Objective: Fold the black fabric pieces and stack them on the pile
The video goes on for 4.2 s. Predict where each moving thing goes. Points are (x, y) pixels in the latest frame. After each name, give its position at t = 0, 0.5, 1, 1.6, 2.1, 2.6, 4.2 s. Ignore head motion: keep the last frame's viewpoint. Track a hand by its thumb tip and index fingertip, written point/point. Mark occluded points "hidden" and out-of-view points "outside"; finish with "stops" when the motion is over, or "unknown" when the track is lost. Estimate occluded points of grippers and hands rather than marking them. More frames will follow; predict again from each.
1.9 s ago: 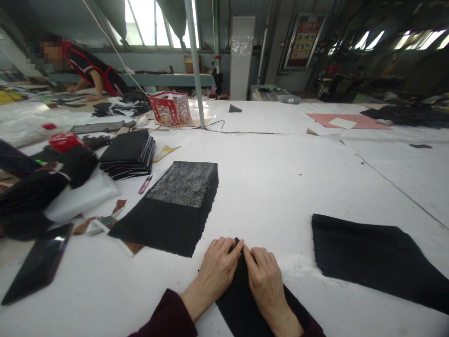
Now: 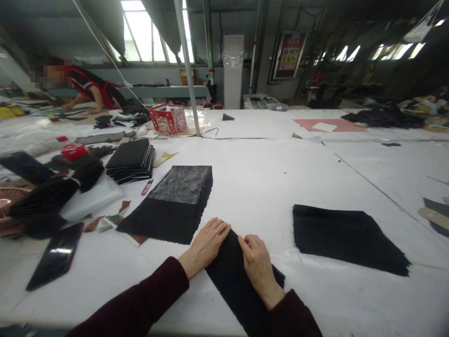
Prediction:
black fabric piece: (237, 279) (239, 284) (242, 284) (245, 288) (247, 288) (248, 289) (293, 280)
left hand: (221, 238)/(234, 228) (225, 244)/(240, 233) (228, 249)/(249, 242) (240, 257)/(258, 251) (246, 265)/(267, 259) (251, 269)/(270, 264) (275, 265)/(280, 260)
right hand: (245, 245)/(238, 239) (251, 252)/(245, 246) (261, 261)/(253, 255) (271, 273)/(262, 264) (277, 280)/(269, 269) (282, 285)/(274, 278) (327, 295)/(311, 270)

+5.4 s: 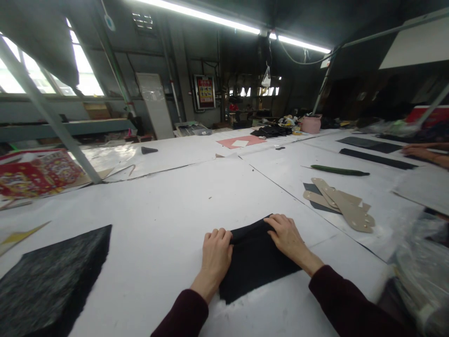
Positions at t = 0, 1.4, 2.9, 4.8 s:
black fabric piece: (256, 257) (264, 257) (258, 261) (243, 246)
left hand: (229, 245)/(232, 241) (242, 258)/(248, 265) (237, 241)/(243, 230) (240, 237)/(240, 232)
right hand: (272, 231)/(264, 222) (284, 235)/(276, 235) (267, 231)/(262, 226) unknown

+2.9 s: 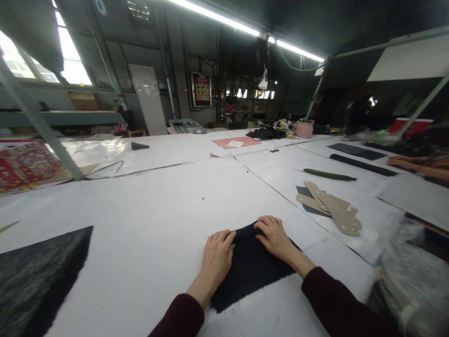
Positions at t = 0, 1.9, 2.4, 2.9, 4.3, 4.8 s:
black fabric piece: (251, 266) (237, 250) (215, 267) stops
stack of black fabric with gray patch: (34, 290) (34, 290) (34, 290) outside hidden hidden
left hand: (230, 245)/(237, 234) (233, 241)/(234, 235) (68, 311)/(66, 293) outside unknown

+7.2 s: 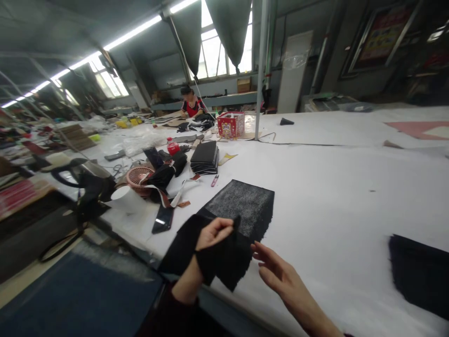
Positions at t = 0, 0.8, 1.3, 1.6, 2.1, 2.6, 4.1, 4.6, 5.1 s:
black fabric piece: (210, 251) (342, 315) (322, 308) (317, 300) (312, 295) (310, 293) (309, 293) (314, 296) (321, 303)
left hand: (228, 228)/(230, 227) (315, 291)/(336, 290) (309, 264)/(311, 268) (307, 259)/(312, 258) (304, 255)/(313, 247) (303, 255)/(311, 248) (291, 245)/(304, 236) (294, 248)/(312, 244) (299, 257)/(322, 254)
right hand: (260, 267)/(256, 245) (387, 301)/(381, 294) (325, 264)/(324, 263) (325, 261)/(316, 253) (320, 264)/(312, 250) (319, 264)/(310, 251) (315, 254)/(306, 246) (326, 265)/(314, 255) (338, 278)/(325, 267)

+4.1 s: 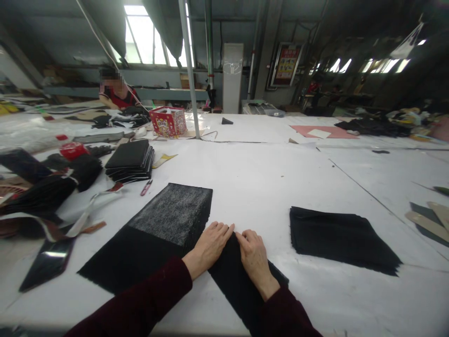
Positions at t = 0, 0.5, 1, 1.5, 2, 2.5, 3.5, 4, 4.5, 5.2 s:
black fabric piece: (237, 279) (238, 280) (242, 283) (244, 285) (243, 285) (243, 285) (244, 286) (245, 285) (246, 286) (259, 283)
left hand: (223, 239)/(234, 227) (225, 241)/(240, 232) (229, 248)/(247, 239) (238, 252)/(254, 247) (243, 258)/(258, 252) (250, 265)/(267, 259) (255, 272)/(284, 271) (257, 273)/(289, 278) (242, 266)/(260, 256) (256, 257)/(256, 258)
right hand: (242, 240)/(235, 235) (250, 247)/(241, 241) (257, 255)/(249, 249) (269, 267)/(260, 260) (278, 275)/(268, 268) (284, 283)/(274, 275) (297, 297)/(287, 290) (308, 295)/(294, 275) (282, 295)/(272, 274) (294, 294)/(287, 266)

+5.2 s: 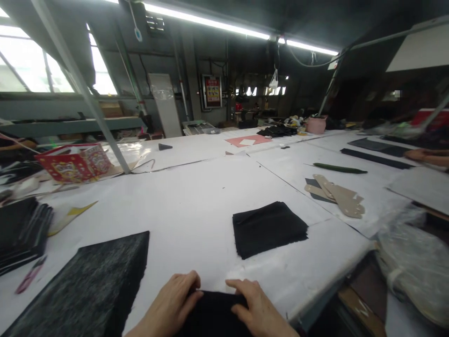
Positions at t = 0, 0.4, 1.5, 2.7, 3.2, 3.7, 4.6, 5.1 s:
black fabric piece: (214, 316) (268, 236) (264, 230) stops
left hand: (198, 292)/(198, 293) (252, 224)/(253, 226) (117, 303)/(114, 304) outside unknown
right hand: (242, 307)/(231, 281) (282, 215)/(273, 213) (252, 234)/(253, 221) outside outside outside (204, 283)/(203, 284) (192, 281)/(188, 275)

